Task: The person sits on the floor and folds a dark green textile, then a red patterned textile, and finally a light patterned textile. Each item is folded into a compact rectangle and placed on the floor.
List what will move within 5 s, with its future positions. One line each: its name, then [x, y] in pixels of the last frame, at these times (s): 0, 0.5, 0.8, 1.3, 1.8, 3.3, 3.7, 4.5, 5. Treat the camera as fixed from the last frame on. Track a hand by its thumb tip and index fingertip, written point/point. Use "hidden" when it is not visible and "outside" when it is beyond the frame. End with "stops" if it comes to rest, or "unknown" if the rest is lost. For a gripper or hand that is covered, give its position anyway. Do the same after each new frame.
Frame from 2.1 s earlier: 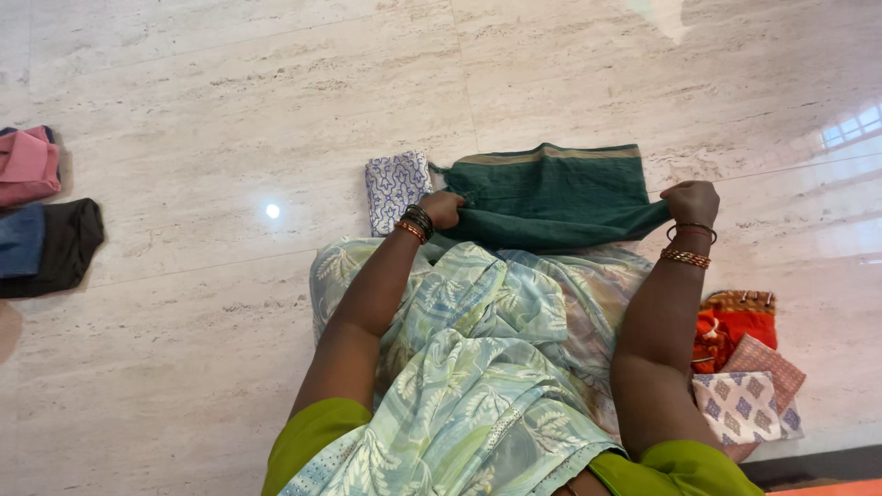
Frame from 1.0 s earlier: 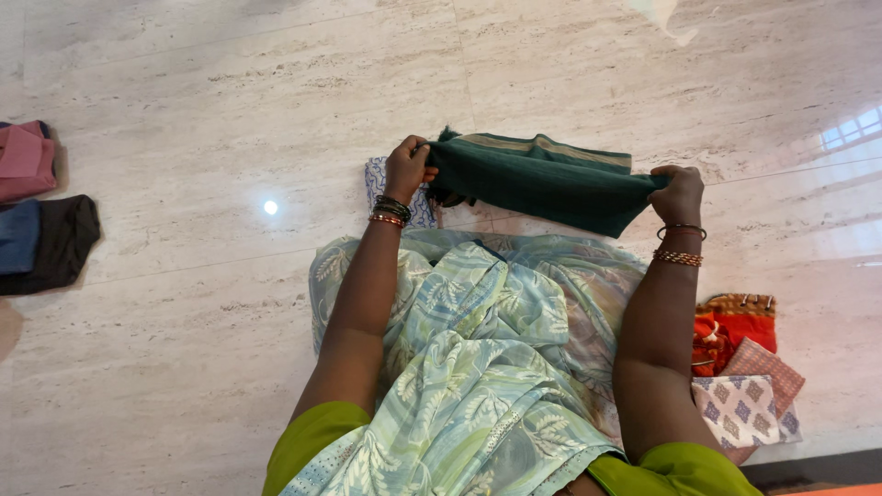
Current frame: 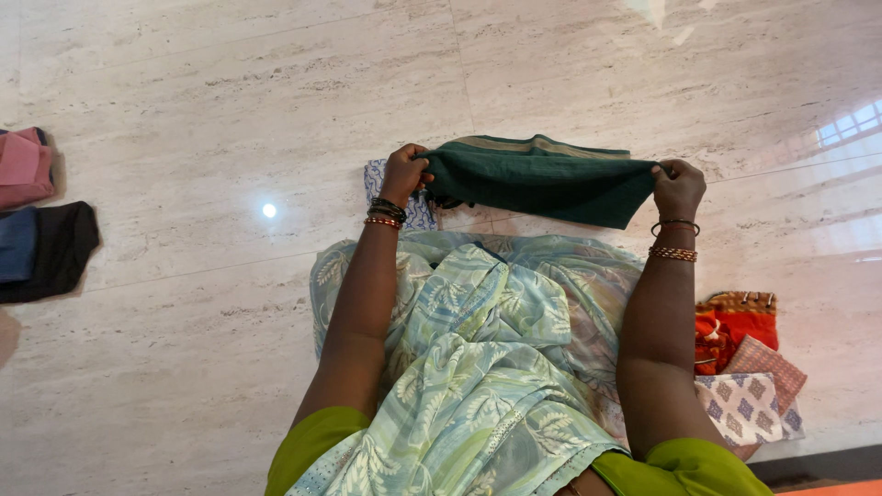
dark green textile with gold border: [537, 180] [542, 178] [543, 180] [542, 185] [540, 183] [534, 124] [532, 107] [534, 178] [531, 182]
left hand: [425, 159]/[430, 154] [437, 163]/[435, 171] [441, 173]/[427, 195] [454, 204]/[426, 215] [450, 206]/[422, 217] [413, 83]/[406, 80] [412, 128]/[406, 119] [449, 214]/[431, 213] [448, 233]/[443, 216]
right hand: [655, 166]/[657, 165] [665, 159]/[660, 158] [667, 156]/[661, 157] [666, 155]/[661, 156] [677, 148]/[668, 151] [686, 84]/[679, 84] [695, 116]/[684, 121] [616, 197]/[628, 212] [606, 218]/[618, 224]

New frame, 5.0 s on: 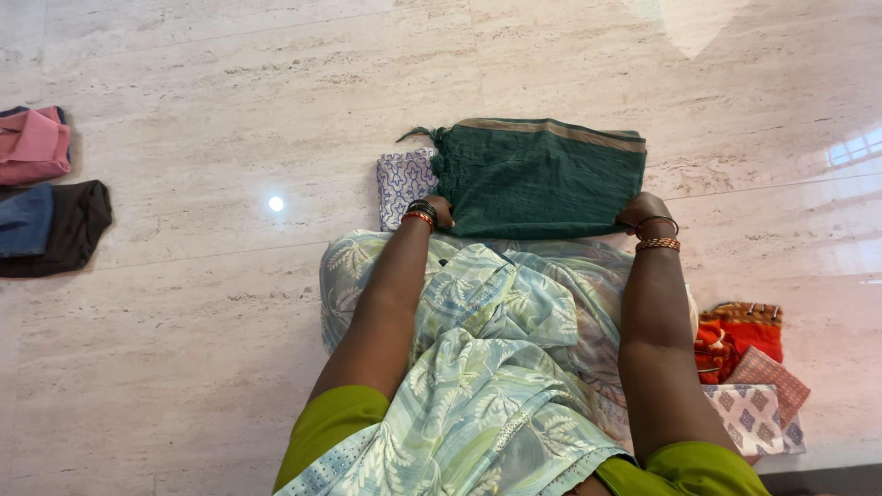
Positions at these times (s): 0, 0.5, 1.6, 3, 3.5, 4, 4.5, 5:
dark green textile with gold border: [540, 179] [499, 182] [530, 165] [526, 173] [519, 175] stops
folded white and blue patterned cloth: [405, 187] [363, 185] [371, 181] stops
left hand: [455, 227]/[450, 209] [426, 211]/[419, 212] [457, 222]/[452, 204] [475, 241]/[487, 223] [471, 237]/[470, 224] [479, 240]/[465, 227] stops
right hand: [613, 219]/[625, 225] [580, 223]/[591, 226] [608, 194]/[633, 185] [614, 207]/[625, 193] [583, 216]/[606, 207] [589, 210]/[609, 200] [587, 209]/[607, 203] [580, 208]/[589, 212]

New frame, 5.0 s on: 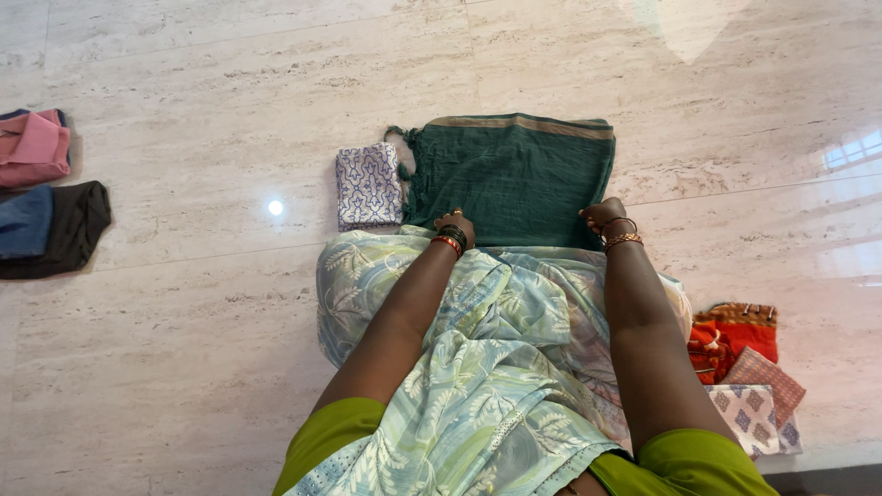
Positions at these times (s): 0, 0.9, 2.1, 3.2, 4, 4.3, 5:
dark green textile with gold border: [510, 180] [513, 180] [512, 180] [501, 179] [472, 177] [472, 176] [478, 180]
left hand: [470, 245]/[461, 231] [465, 155]/[484, 162] [479, 170]/[473, 154] [495, 191]/[491, 184] [516, 208]/[502, 186] [497, 206]/[492, 185] [516, 228]/[529, 206]
right hand: [578, 212]/[587, 215] [590, 201]/[592, 199] [590, 202]/[591, 202] [561, 197]/[564, 174] [507, 229]/[511, 179] [502, 229]/[509, 180] [539, 183]/[559, 165]

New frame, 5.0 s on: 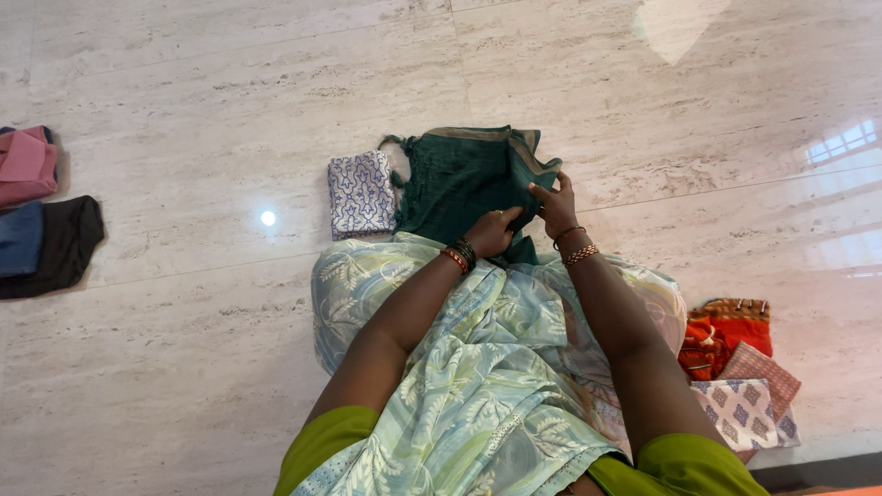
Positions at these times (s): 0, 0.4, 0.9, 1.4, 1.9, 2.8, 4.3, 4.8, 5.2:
dark green textile with gold border: [471, 183] [480, 182] [475, 192] [468, 191] [468, 192] [468, 191] [487, 184] [502, 195] [496, 201]
left hand: [510, 230]/[522, 208] [521, 228]/[523, 213] [502, 182]/[496, 148] [510, 193]/[512, 171] [508, 192]/[498, 183] [508, 218]/[499, 211] [453, 138]/[444, 139] [456, 158]/[445, 160] [496, 188]/[488, 182]
right hand: [532, 185]/[551, 168] [547, 183]/[560, 151] [522, 200]/[526, 161] [508, 210]/[514, 171] [521, 186]/[516, 184] [512, 203]/[509, 197] [594, 189]/[586, 177] [625, 191]/[621, 174] [572, 177]/[593, 148]

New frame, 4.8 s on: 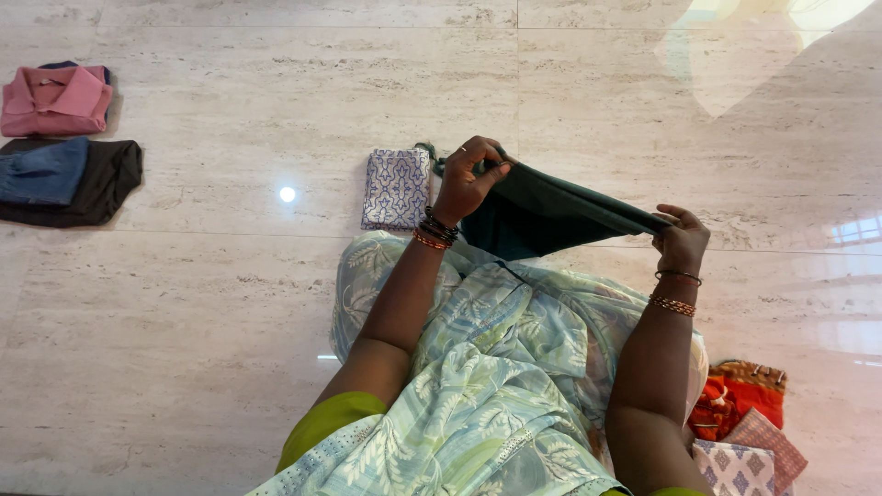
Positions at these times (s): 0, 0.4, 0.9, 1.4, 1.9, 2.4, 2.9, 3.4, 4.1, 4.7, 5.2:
dark green textile with gold border: [540, 209] [535, 214] [517, 205] [522, 206] [524, 207] [522, 206] [525, 207] [550, 227] [616, 237] [633, 235] [611, 208]
left hand: [507, 166]/[497, 166] [540, 202]/[534, 194] [542, 220]/[546, 213] [541, 205]/[542, 198] [547, 215]/[545, 207] [555, 226]/[540, 216] [550, 246]/[544, 224] [537, 239]/[520, 225] [523, 228]/[518, 223] [509, 200]/[503, 197] [489, 154]/[486, 148]
right hand: [661, 226]/[660, 208] [613, 203]/[640, 179] [543, 224]/[558, 203] [547, 222]/[572, 198] [545, 222]/[556, 207] [550, 222]/[553, 216] [561, 216]/[566, 213] [619, 203]/[627, 202] [760, 213]/[760, 223] [802, 231]/[796, 242] [791, 229]/[787, 241]

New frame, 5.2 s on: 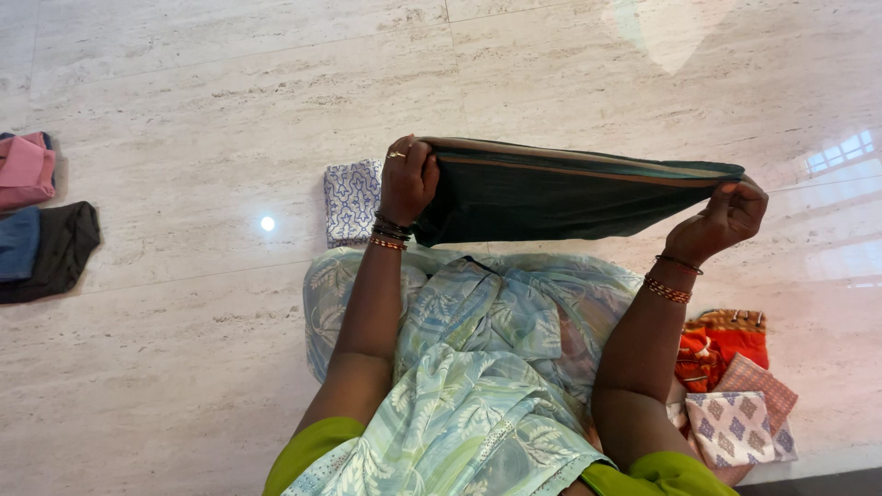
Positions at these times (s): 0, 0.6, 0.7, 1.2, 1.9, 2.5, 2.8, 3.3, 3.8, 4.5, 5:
dark green textile with gold border: [558, 189] [548, 182] [562, 188] [555, 184] [525, 197] [514, 194] [514, 214] [515, 219] [514, 219] [508, 208] [494, 197]
left hand: [431, 156]/[426, 151] [454, 156]/[452, 152] [465, 174]/[459, 177] [441, 142]/[433, 142] [417, 151]/[412, 150] [425, 157]/[424, 153] [429, 214]/[432, 210] [429, 201]/[432, 201] [442, 221]/[436, 214] [438, 236]/[436, 229] [433, 234]/[417, 202]
right hand: [732, 180]/[730, 192] [713, 175]/[716, 185] [719, 176]/[720, 186] [727, 176]/[725, 186] [667, 154]/[669, 162] [632, 157]/[640, 158] [626, 188]/[623, 179] [622, 196]/[614, 195] [621, 194]/[619, 190] [598, 199]/[596, 179] [597, 195]/[592, 176]

